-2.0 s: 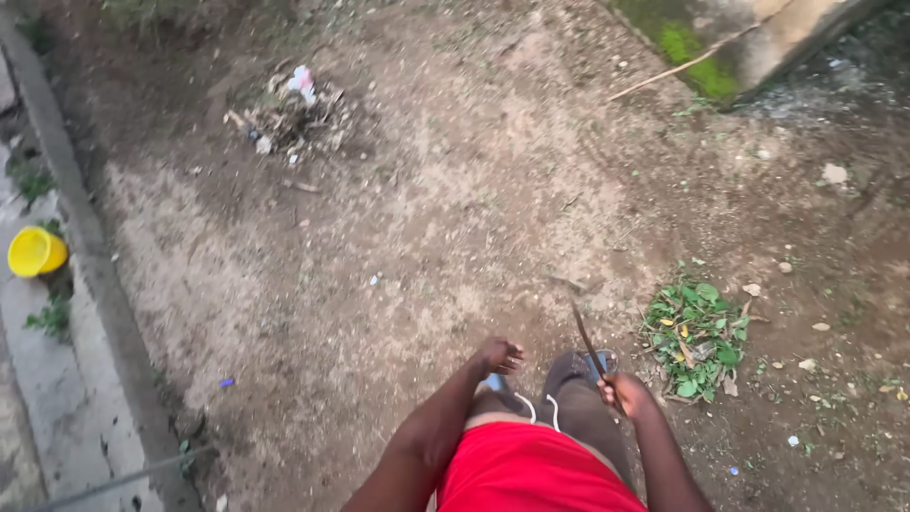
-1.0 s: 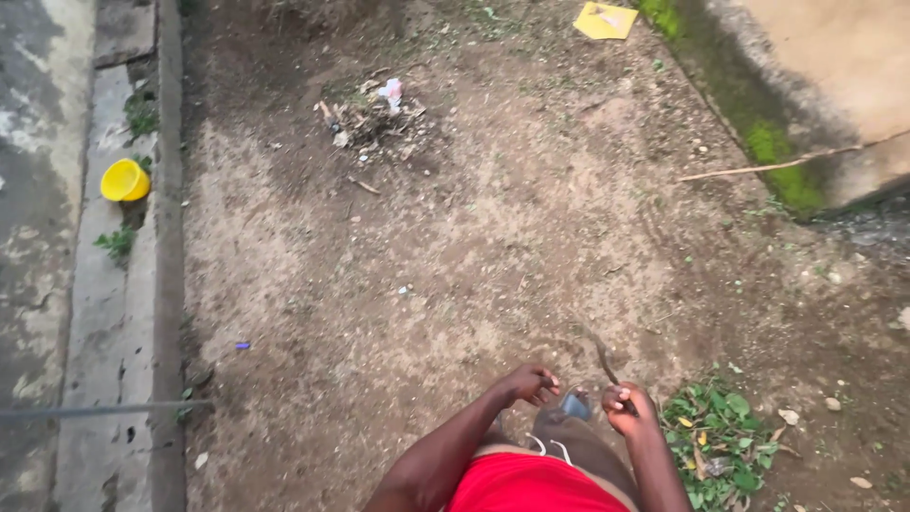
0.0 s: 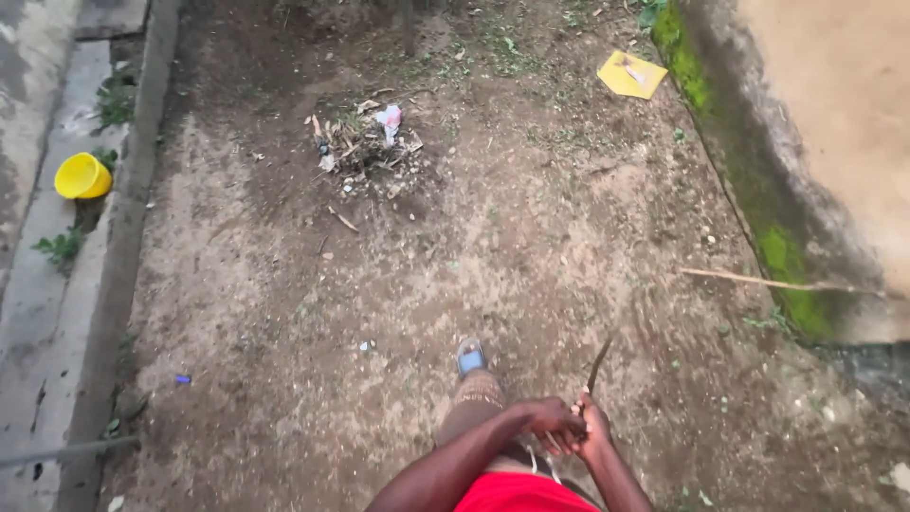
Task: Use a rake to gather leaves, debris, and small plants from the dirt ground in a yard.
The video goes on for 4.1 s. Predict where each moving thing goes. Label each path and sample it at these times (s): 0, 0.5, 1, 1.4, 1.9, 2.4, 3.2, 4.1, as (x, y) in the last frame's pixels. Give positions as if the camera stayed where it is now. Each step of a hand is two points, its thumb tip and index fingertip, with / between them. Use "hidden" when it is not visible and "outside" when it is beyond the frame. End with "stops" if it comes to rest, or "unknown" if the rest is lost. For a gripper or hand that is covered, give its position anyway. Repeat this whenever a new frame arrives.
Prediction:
long-handled rake: (597, 367) (548, 226) (522, 69) outside outside outside outside outside
left hand: (587, 427)/(580, 442) (537, 262)/(537, 274) (527, 110)/(529, 121) (511, 24)/(517, 30) outside outside outside outside
right hand: (584, 386)/(578, 402) (535, 250)/(534, 259) (520, 93)/(519, 96) outside/(494, 15) outside outside outside outside

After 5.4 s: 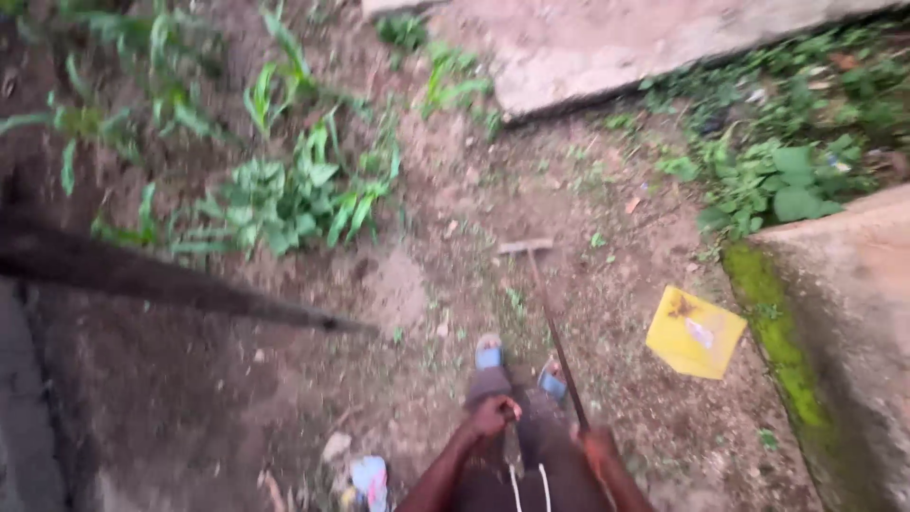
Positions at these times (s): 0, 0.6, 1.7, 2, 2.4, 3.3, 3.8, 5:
long-handled rake: (556, 341) (618, 200) (655, 283) (618, 342) (559, 364) (558, 359) (508, 304) (556, 401)
left hand: (515, 411)/(516, 416) (525, 396)/(529, 393) (552, 413)/(554, 416) (550, 420)/(551, 422) (547, 411)/(549, 413) (521, 424)/(525, 424) (528, 433)/(531, 431) (566, 456)/(569, 456)
right hand: (573, 424)/(573, 435) (626, 254)/(622, 264) (659, 343)/(652, 350) (622, 411)/(618, 417) (599, 454)/(591, 464) (610, 430)/(618, 443) (543, 364)/(543, 374) (630, 467)/(634, 472)

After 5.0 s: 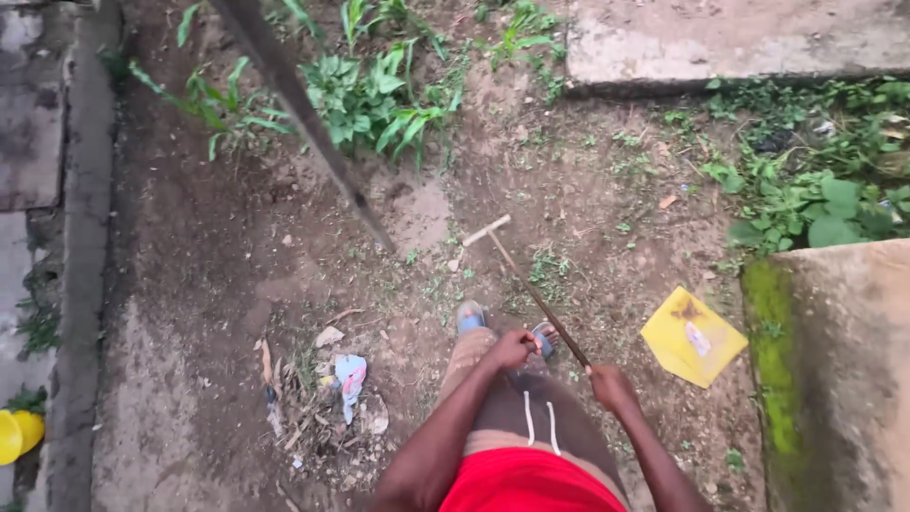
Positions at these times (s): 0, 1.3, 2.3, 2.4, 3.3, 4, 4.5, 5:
long-handled rake: (540, 302) (452, 321) (494, 373) (466, 355) (522, 386) (575, 390) (511, 363) (579, 393)
left hand: (535, 345)/(537, 347) (435, 382)/(440, 381) (438, 432)/(442, 430) (447, 437)/(453, 432) (453, 439)/(459, 436) (469, 420)/(474, 417) (487, 425)/(489, 426) (479, 413)/(484, 412)
right hand: (588, 368)/(590, 377) (503, 378)/(509, 384) (567, 425)/(578, 433) (546, 397)/(551, 411) (603, 444)/(602, 439) (656, 438)/(656, 435) (559, 416)/(566, 416) (629, 452)/(635, 471)

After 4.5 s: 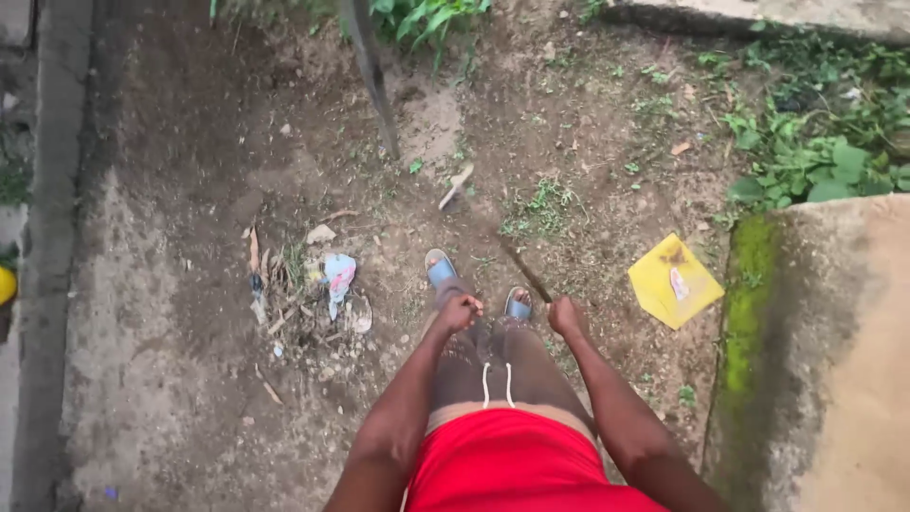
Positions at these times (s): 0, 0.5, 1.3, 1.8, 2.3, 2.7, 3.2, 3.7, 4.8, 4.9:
long-handled rake: (512, 253) (573, 282) (511, 262) (567, 209) (520, 299) (580, 289) (539, 335) (545, 262) (524, 324) (535, 302)
left hand: (480, 306)/(482, 308) (478, 285)/(482, 286) (425, 234)/(427, 239) (443, 247)/(442, 248) (430, 254)/(432, 259) (458, 271)/(459, 276) (452, 269)/(450, 275) (472, 279)/(472, 281) (452, 283)/(456, 289) (451, 287)/(455, 292)
right hand: (550, 304)/(555, 306) (611, 337)/(614, 352) (492, 332)/(483, 338) (544, 265)/(536, 271) (484, 357)/(482, 352) (543, 342)/(533, 344) (492, 377)/(483, 378) (510, 320)/(498, 325) (508, 399)/(504, 396) (521, 363)/(513, 368)

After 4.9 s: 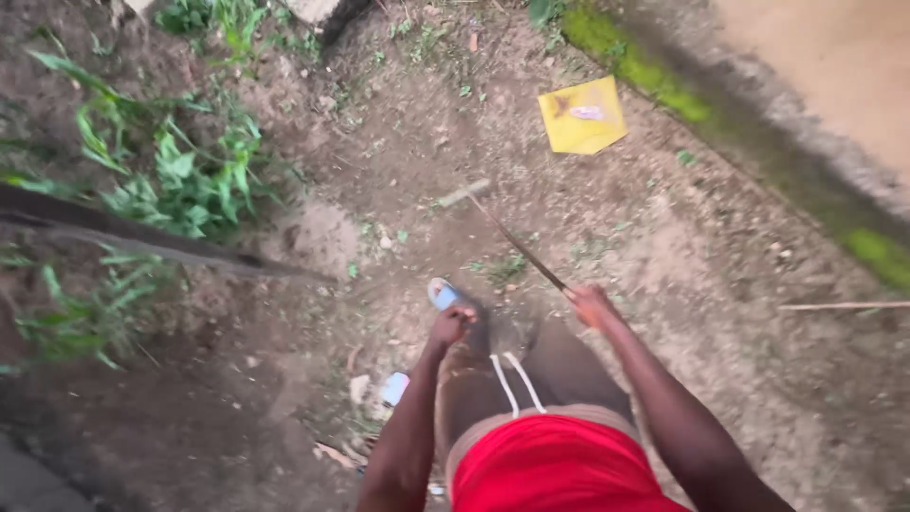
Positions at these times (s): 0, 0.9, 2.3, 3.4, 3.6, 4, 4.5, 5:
long-handled rake: (522, 249) (622, 336) (578, 311) (599, 325) (639, 306) (630, 309) (575, 308) (609, 266)
left hand: (467, 312)/(473, 311) (573, 361)/(583, 363) (530, 325)/(536, 338) (552, 357)/(552, 364) (557, 353)/(556, 359) (549, 347)/(557, 364) (560, 363)/(561, 370) (561, 304)/(559, 308)
right hand: (567, 293)/(567, 303) (672, 407)/(667, 407) (568, 368)/(563, 371) (573, 378)/(566, 382) (610, 365)/(602, 369) (604, 361)/(601, 365) (548, 386)/(540, 383) (574, 404)/(562, 399)

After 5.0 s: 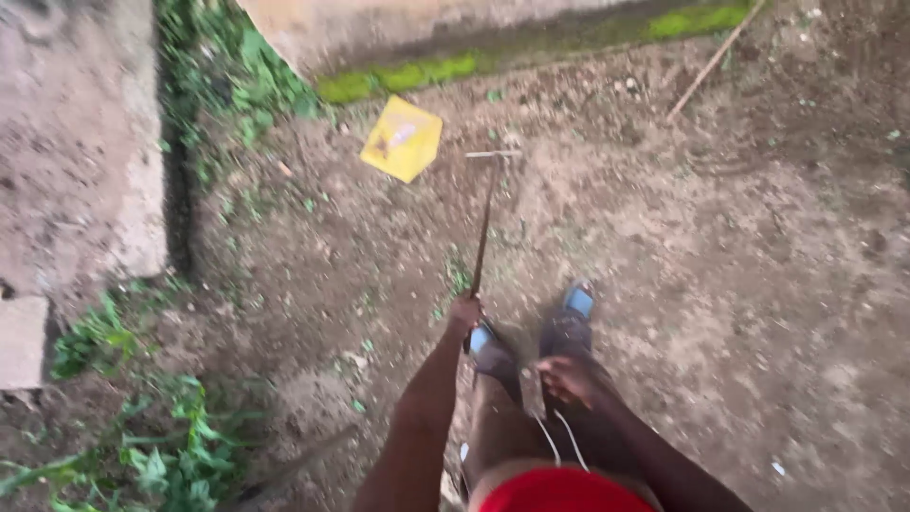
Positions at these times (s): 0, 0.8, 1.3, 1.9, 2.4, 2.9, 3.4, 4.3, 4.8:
long-handled rake: (483, 235) (454, 300) (481, 280) (543, 252) (456, 305) (477, 260) (470, 300) (461, 283) (502, 306)
left hand: (480, 294)/(482, 298) (435, 370)/(438, 370) (452, 351)/(450, 354) (502, 301)/(504, 297) (406, 360)/(415, 349) (456, 314)/(462, 313) (453, 369)/(453, 356) (497, 349)/(502, 349) (554, 334)/(552, 335)
right hand: (545, 365)/(537, 368) (561, 343)/(551, 346) (548, 344)/(538, 347) (581, 336)/(569, 339) (557, 331)/(547, 334) (554, 341)/(545, 345) (542, 341)/(532, 343) (495, 351)/(491, 361) (538, 338)/(539, 351)

